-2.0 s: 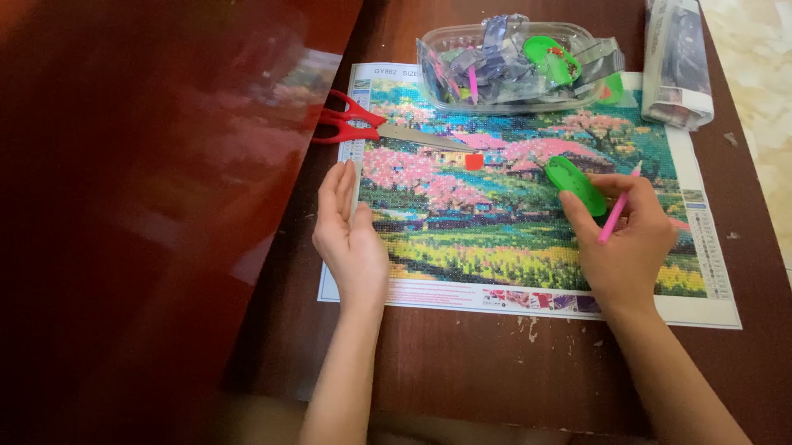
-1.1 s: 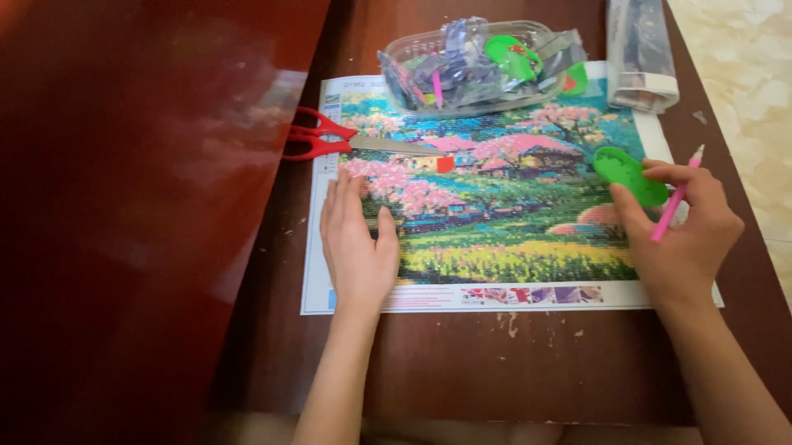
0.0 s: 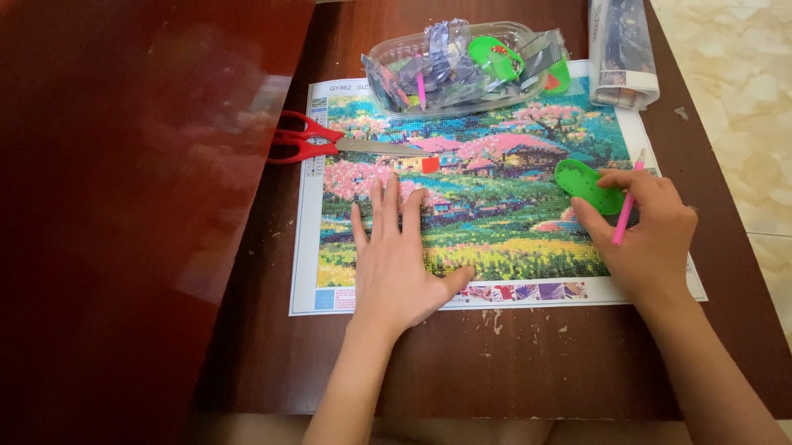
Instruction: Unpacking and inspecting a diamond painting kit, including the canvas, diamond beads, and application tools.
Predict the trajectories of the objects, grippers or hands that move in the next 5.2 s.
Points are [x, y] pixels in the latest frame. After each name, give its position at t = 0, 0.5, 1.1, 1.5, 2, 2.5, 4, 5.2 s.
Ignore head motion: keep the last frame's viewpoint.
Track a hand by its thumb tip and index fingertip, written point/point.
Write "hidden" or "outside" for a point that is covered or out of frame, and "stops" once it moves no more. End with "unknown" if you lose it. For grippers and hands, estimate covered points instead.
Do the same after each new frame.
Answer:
pink applicator pen: [629, 200] [582, 235] [526, 256] [520, 260] [609, 239] [724, 195] [755, 196] [746, 196]
left hand: [471, 273]/[419, 193] [458, 263]/[416, 191] [457, 258]/[419, 193] [458, 259]/[420, 196] [468, 271]/[428, 194] [469, 269]/[426, 191] [592, 257]/[532, 207] [514, 230]/[465, 186]
right hand: [579, 208]/[603, 184] [546, 214]/[542, 173] [491, 257]/[484, 270] [489, 258]/[476, 275] [577, 212]/[553, 222] [688, 168]/[669, 177] [720, 171]/[693, 181] [710, 172]/[686, 185]

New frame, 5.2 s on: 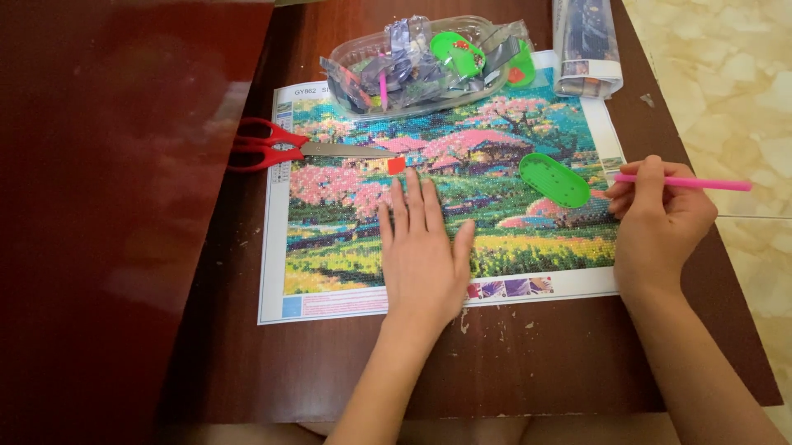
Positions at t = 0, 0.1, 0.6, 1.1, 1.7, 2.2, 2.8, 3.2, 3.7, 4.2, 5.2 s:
pink applicator pen: [682, 182] [682, 182] [684, 182] [685, 182] [686, 181] [684, 180] [667, 187] [665, 181] [668, 182] [669, 183] [605, 203]
left hand: [470, 222]/[423, 181] [480, 228]/[435, 183] [514, 259]/[475, 205] [483, 252]/[407, 192] [437, 226]/[386, 185] [398, 217]/[383, 204] [559, 174]/[543, 139] [571, 171]/[555, 135] [559, 179]/[563, 130] [574, 145]/[570, 156] [399, 220]/[366, 182]
right hand: [650, 160]/[630, 174] [650, 160]/[630, 174] [652, 162]/[631, 174] [655, 161]/[633, 173] [653, 160]/[633, 174] [652, 160]/[629, 174] [641, 161]/[610, 180] [641, 157]/[607, 173] [643, 159]/[609, 174] [644, 158]/[610, 173] [559, 196]/[589, 170]

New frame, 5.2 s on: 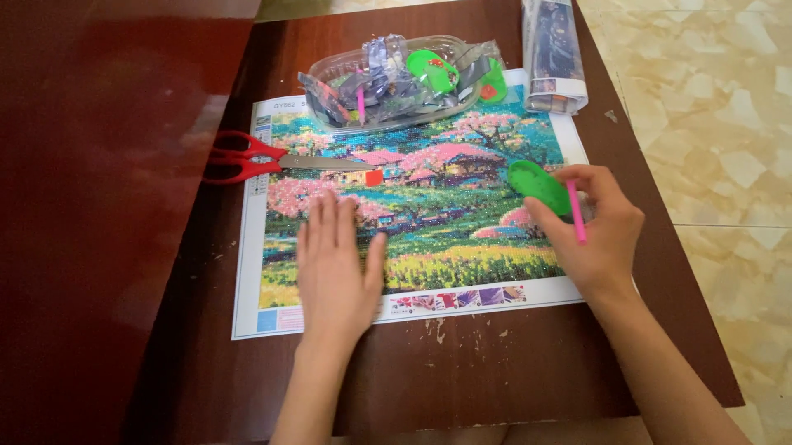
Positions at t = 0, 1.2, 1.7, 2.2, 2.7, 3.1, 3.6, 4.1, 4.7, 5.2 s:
green oval bead tray: [540, 188] [610, 174] [572, 184] [449, 142] [410, 80] [439, 50] [418, 76] [400, 88] [429, 44] [547, 118]
pink applicator pen: [577, 211] [642, 204] [612, 196] [497, 148] [445, 75] [473, 45] [444, 81] [419, 85] [471, 58] [594, 141]
left hand: [379, 232]/[345, 196] [566, 200]/[532, 152] [437, 241]/[413, 194] [336, 226]/[298, 196] [332, 225]/[294, 202] [331, 229]/[288, 202] [328, 228]/[286, 204] [325, 229]/[288, 206] [325, 230]/[290, 206] [332, 232]/[291, 206]
right hand: [534, 206]/[560, 180] [598, 178]/[638, 165] [573, 187]/[605, 169] [455, 151]/[477, 119] [416, 95]/[428, 55] [446, 67]/[458, 25] [435, 77]/[414, 53] [414, 89]/[391, 63] [426, 77]/[440, 26] [536, 142]/[584, 101]

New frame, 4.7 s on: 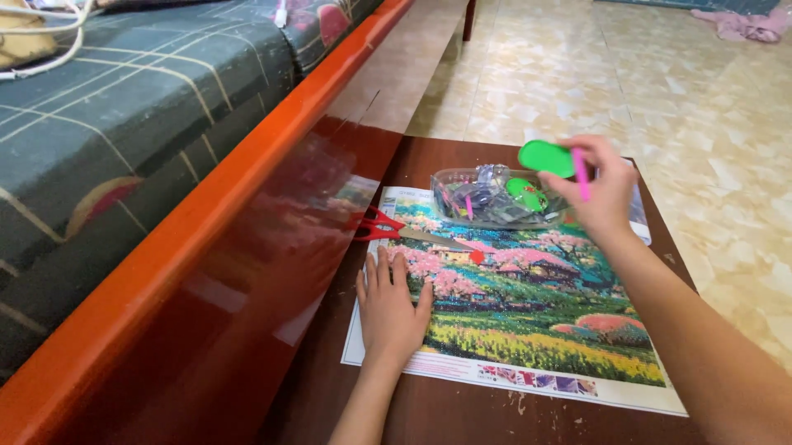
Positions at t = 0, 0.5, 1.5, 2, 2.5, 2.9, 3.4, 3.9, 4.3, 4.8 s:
green oval bead tray: [548, 158] [646, 228] [691, 306] stops
pink applicator pen: [580, 173] [686, 254] [604, 211] [608, 202] [592, 201] [629, 189] [615, 162] [633, 214] [520, 243] [517, 239]
small bag with green tray and wax: [575, 204] [575, 204] [576, 201] [569, 186] [566, 183] [576, 178] [589, 158] [588, 168] stops
right hand: [538, 180]/[559, 147] [633, 246]/[679, 221] [578, 216]/[588, 222] [574, 218]/[591, 208] [581, 210]/[584, 210] [603, 198]/[607, 197] [599, 170]/[599, 171] [601, 211]/[607, 212] [478, 264]/[499, 255] [480, 257]/[490, 247]

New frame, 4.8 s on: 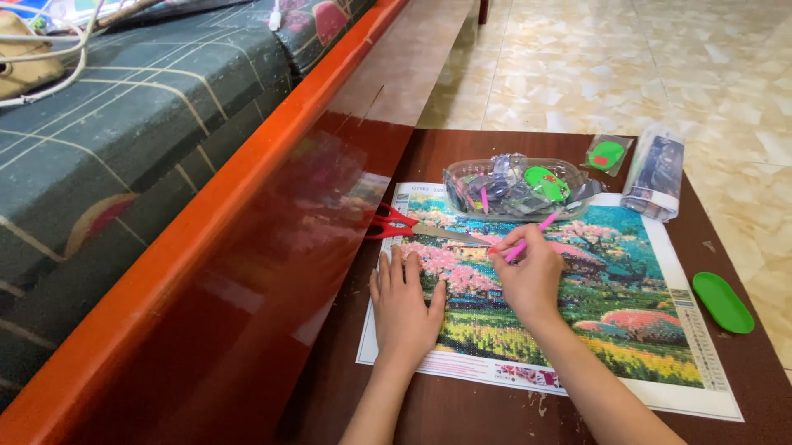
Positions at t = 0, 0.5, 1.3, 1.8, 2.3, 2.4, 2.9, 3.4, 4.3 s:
pink applicator pen: [532, 236] [722, 260] outside [682, 310] [720, 341] stops
red wax square: [493, 251] [578, 273] [731, 314] stops
red-handled scissors: [413, 227] [413, 227] [413, 227] [413, 227] [441, 231] [442, 235] [427, 202] [411, 214] [377, 239]
clear plastic tub of bead packets: [515, 189] [515, 189] [515, 189] [515, 189] [515, 189] [515, 189] [519, 165] [502, 158] [502, 158]
left hand: [442, 282]/[415, 256] [437, 286]/[411, 260] [433, 284]/[405, 256] [418, 264]/[402, 256] [438, 243]/[438, 230] [437, 249]/[432, 231] [412, 220]/[416, 209] [392, 193]/[382, 177] [420, 255]/[393, 248]
right hand: [494, 257]/[503, 246] [650, 255]/[680, 254] outside/[787, 296] [691, 344]/[686, 327] [613, 282]/[618, 265] [583, 259]/[591, 232] [551, 206]/[557, 204] [543, 197]/[546, 169] [668, 342]/[711, 351]

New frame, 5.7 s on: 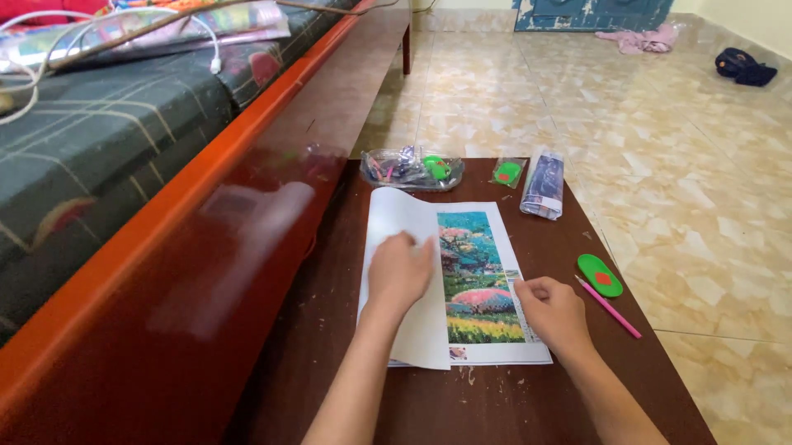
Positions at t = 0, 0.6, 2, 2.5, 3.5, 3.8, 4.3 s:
diamond painting canvas: [448, 278] [431, 271] [447, 297] [428, 301] [439, 272] [448, 264] [488, 277]
left hand: [429, 243]/[413, 248] [373, 219]/[366, 209] [398, 272]/[366, 285] [340, 266]/[328, 285] [372, 261]/[390, 268] [408, 218]/[429, 237] [432, 211]/[443, 235]
right hand: [516, 284]/[523, 292] [510, 280]/[511, 284] [487, 282]/[505, 283] [465, 276]/[468, 305] [635, 311]/[620, 305] [639, 312]/[623, 306] [503, 263]/[481, 262]

